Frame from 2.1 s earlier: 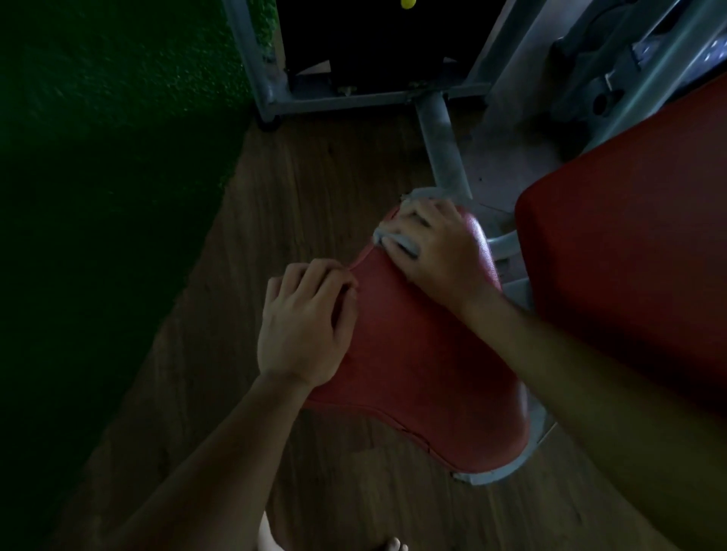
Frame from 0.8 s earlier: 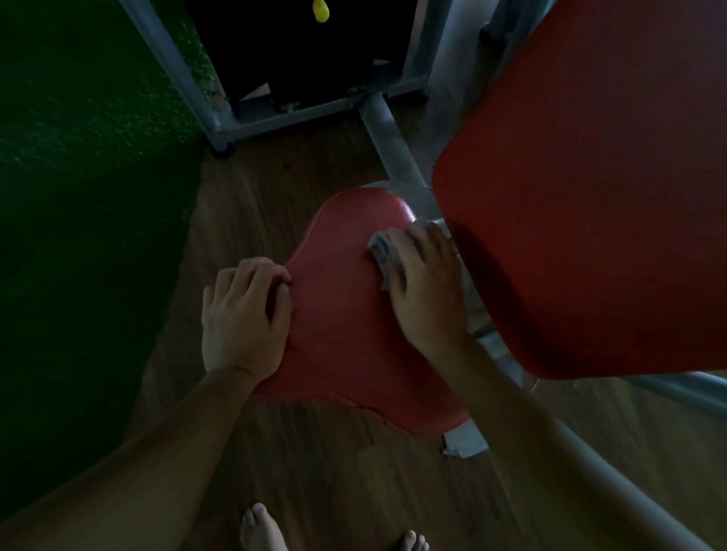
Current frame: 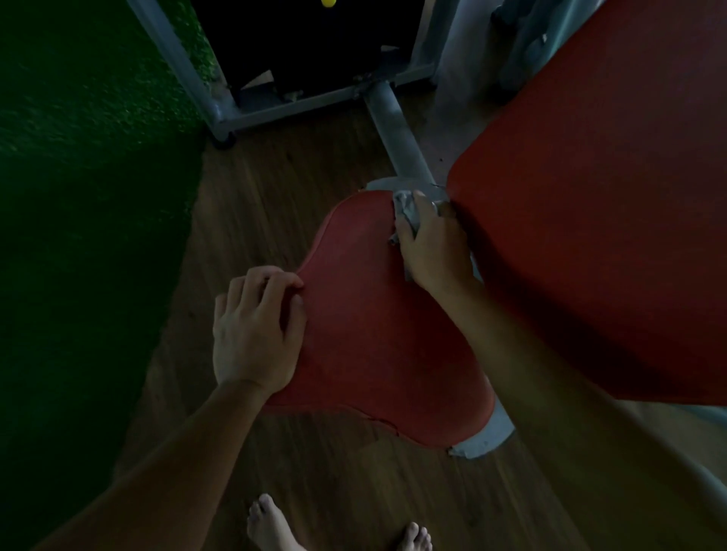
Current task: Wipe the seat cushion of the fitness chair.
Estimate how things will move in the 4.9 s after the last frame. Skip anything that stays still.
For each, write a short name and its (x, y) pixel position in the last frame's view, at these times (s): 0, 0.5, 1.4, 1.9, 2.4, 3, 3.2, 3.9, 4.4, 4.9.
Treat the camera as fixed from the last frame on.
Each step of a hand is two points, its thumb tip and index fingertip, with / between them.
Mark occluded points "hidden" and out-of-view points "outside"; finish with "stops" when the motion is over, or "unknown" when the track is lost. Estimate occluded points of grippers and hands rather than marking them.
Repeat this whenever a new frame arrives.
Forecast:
gray cleaning cloth: (406, 214) (419, 256) (443, 281) (440, 313) (477, 372) (438, 369) (417, 337) (387, 369) (325, 464) (288, 432)
left hand: (296, 299)/(292, 289) (294, 298)/(293, 289) (296, 298)/(294, 288) (297, 301)/(295, 288) (296, 304)/(293, 289) (298, 303)/(295, 289) (301, 302)/(298, 288) (308, 318)/(312, 291) (293, 339)/(313, 311) (294, 348)/(313, 312)
right hand: (403, 209)/(416, 189) (419, 266)/(427, 236) (443, 292)/(456, 261) (440, 330)/(461, 297) (476, 383)/(491, 351) (432, 377)/(444, 340) (410, 343)/(416, 314) (373, 371)/(382, 338) (311, 463)/(316, 437) (275, 423)/(283, 418)

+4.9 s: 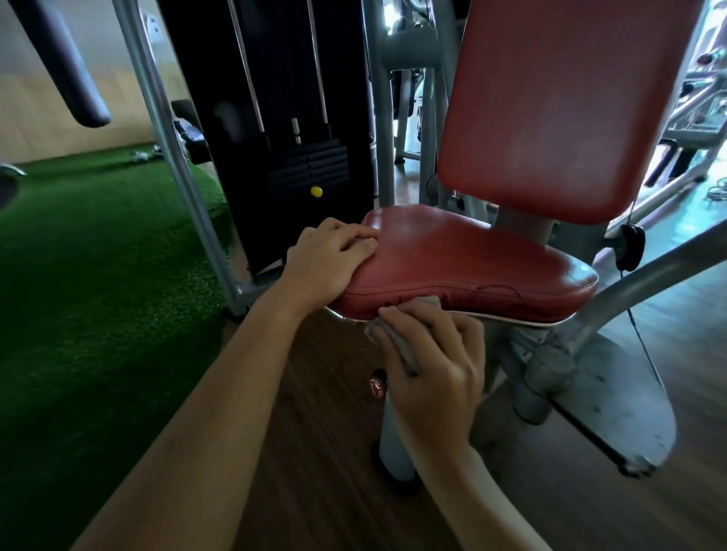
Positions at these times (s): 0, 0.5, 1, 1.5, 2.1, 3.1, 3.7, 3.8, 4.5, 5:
gray cleaning cloth: (400, 337) (426, 320) (385, 315) (485, 303) (453, 299) (448, 329) (549, 336) (517, 333) (556, 343) (616, 325)
left hand: (377, 235)/(381, 230) (372, 233)/(381, 230) (370, 233)/(379, 230) (362, 226)/(379, 232) (379, 228)/(379, 229) (374, 224)/(386, 237) (399, 236)/(401, 245) (397, 235)/(402, 244) (411, 248)/(405, 246) (414, 247)/(404, 249)
right hand: (381, 327)/(389, 312) (416, 298)/(424, 283) (368, 306)/(395, 278) (473, 289)/(493, 260) (446, 285)/(457, 259) (431, 317)/(443, 292) (531, 319)/(547, 313) (506, 319)/(520, 313) (534, 325)/(554, 321) (592, 304)/(601, 302)

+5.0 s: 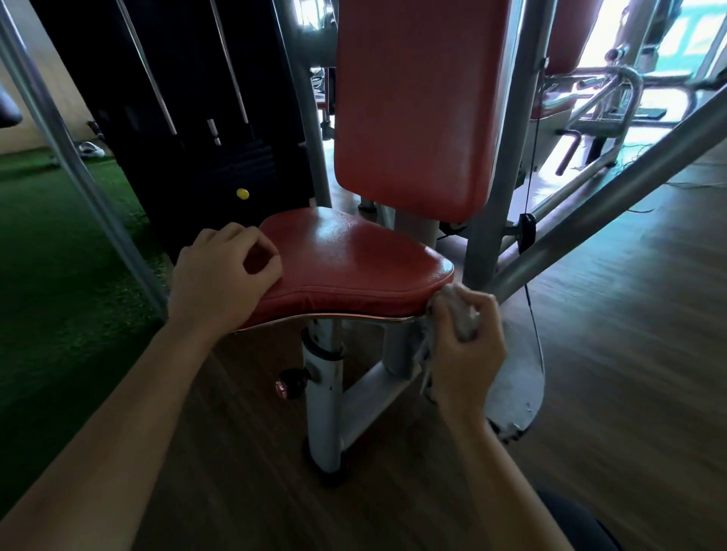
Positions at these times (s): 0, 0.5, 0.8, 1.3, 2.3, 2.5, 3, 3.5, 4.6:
gray cleaning cloth: (458, 315) (453, 313) (438, 324) (452, 319) (445, 306) (460, 304) (459, 310) (395, 246) (327, 243)
left hand: (280, 256)/(273, 258) (294, 257)/(279, 255) (288, 257)/(277, 256) (289, 256)/(279, 257) (288, 257)/(279, 255) (289, 256)/(280, 256) (287, 258)/(277, 257) (274, 257)/(268, 254) (248, 250)/(269, 249)
right hand: (438, 297)/(447, 295) (431, 300)/(439, 299) (416, 309)/(425, 309) (436, 300)/(443, 300) (427, 290)/(441, 296) (440, 286)/(455, 292) (437, 293)/(457, 294) (367, 247)/(380, 224) (325, 237)/(338, 210)

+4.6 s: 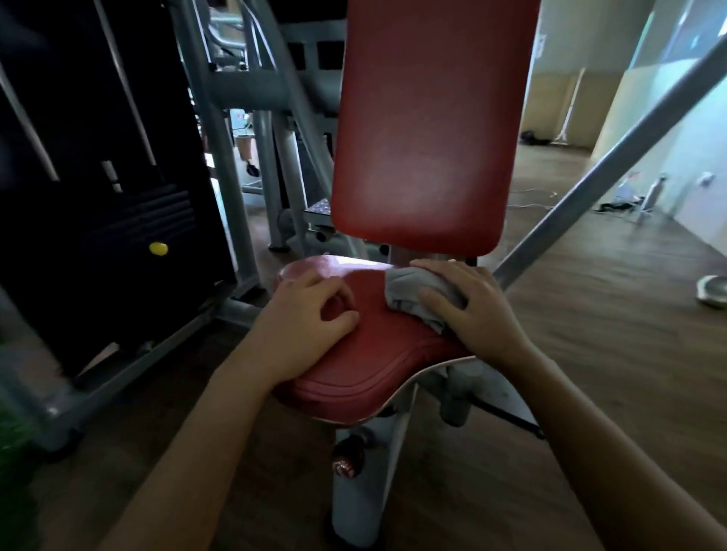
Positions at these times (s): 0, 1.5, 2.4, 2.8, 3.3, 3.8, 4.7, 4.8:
gray cleaning cloth: (418, 292) (336, 315) (329, 307) (227, 403) (264, 430) (292, 438) (235, 366) (230, 360)
left hand: (362, 315)/(357, 310) (346, 275)/(364, 282) (376, 303)/(354, 287) (252, 389)/(230, 369) (281, 406)/(265, 397) (313, 412)/(303, 405) (267, 344)/(257, 339) (264, 339)/(256, 337)
right hand: (425, 286)/(416, 258) (415, 288)/(410, 284) (415, 296)/(408, 292) (318, 323)/(310, 306) (312, 327)/(294, 305) (311, 328)/(295, 306) (297, 317)/(302, 314) (299, 307)/(303, 306)

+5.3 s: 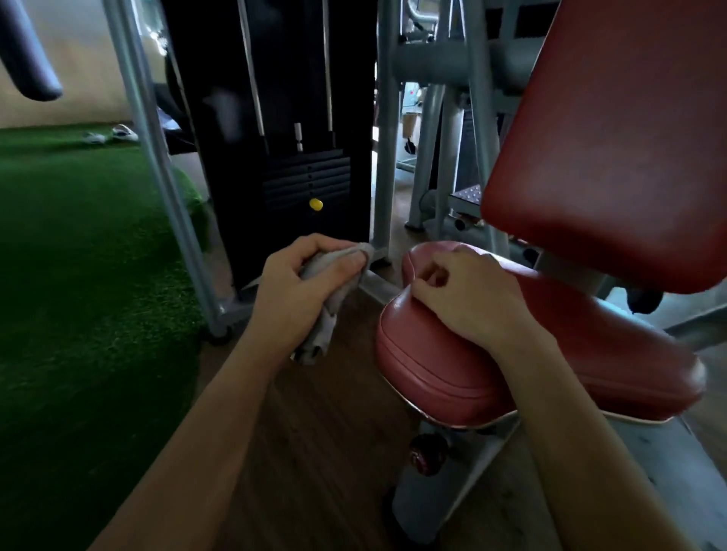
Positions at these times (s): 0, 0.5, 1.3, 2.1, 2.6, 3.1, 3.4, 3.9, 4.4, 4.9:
gray cleaning cloth: (327, 284) (354, 262) (342, 304) (357, 324) (377, 311) (379, 309) (380, 309) (378, 303) (370, 295) (347, 276)
left hand: (356, 259)/(358, 253) (370, 247)/(374, 244) (357, 306)/(360, 293) (377, 318)/(376, 312) (396, 307)/(392, 304) (400, 302)/(395, 301) (401, 301)/(396, 300) (399, 299)/(396, 289) (395, 293)/(390, 285) (368, 271)/(367, 265)
right hand: (409, 280)/(422, 288) (417, 279)/(420, 273) (440, 284)/(437, 286) (437, 288)/(435, 283) (436, 276)/(437, 276) (438, 273)/(435, 267) (438, 272)/(434, 266) (434, 272)/(441, 265) (429, 267)/(434, 261) (412, 270)/(417, 267)

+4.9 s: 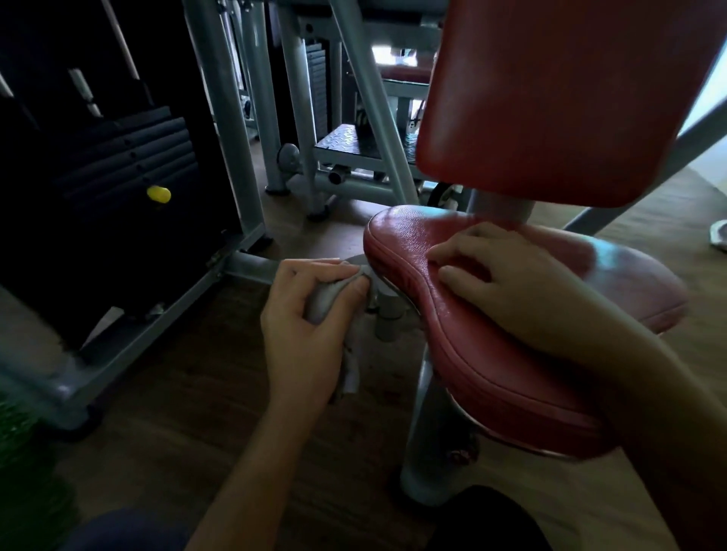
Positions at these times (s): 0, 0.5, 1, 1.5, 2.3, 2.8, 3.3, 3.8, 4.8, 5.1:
gray cleaning cloth: (332, 301) (372, 299) (363, 292) (358, 283) (380, 294) (355, 284) (354, 283) (343, 276) (331, 255) (346, 233)
left hand: (360, 284)/(355, 275) (395, 287)/(384, 278) (383, 273)/(375, 277) (382, 268)/(375, 271) (401, 278)/(395, 271) (376, 269)/(371, 267) (380, 273)/(370, 265) (368, 264)/(360, 256) (340, 241)/(327, 222) (348, 216)/(351, 204)
right hand: (436, 268)/(416, 256) (402, 240)/(390, 227) (417, 236)/(400, 233) (413, 232)/(396, 229) (412, 229)/(397, 224) (411, 229)/(398, 223) (410, 228)/(396, 221) (394, 230)/(392, 222) (391, 230)/(380, 223) (393, 223)/(388, 208)

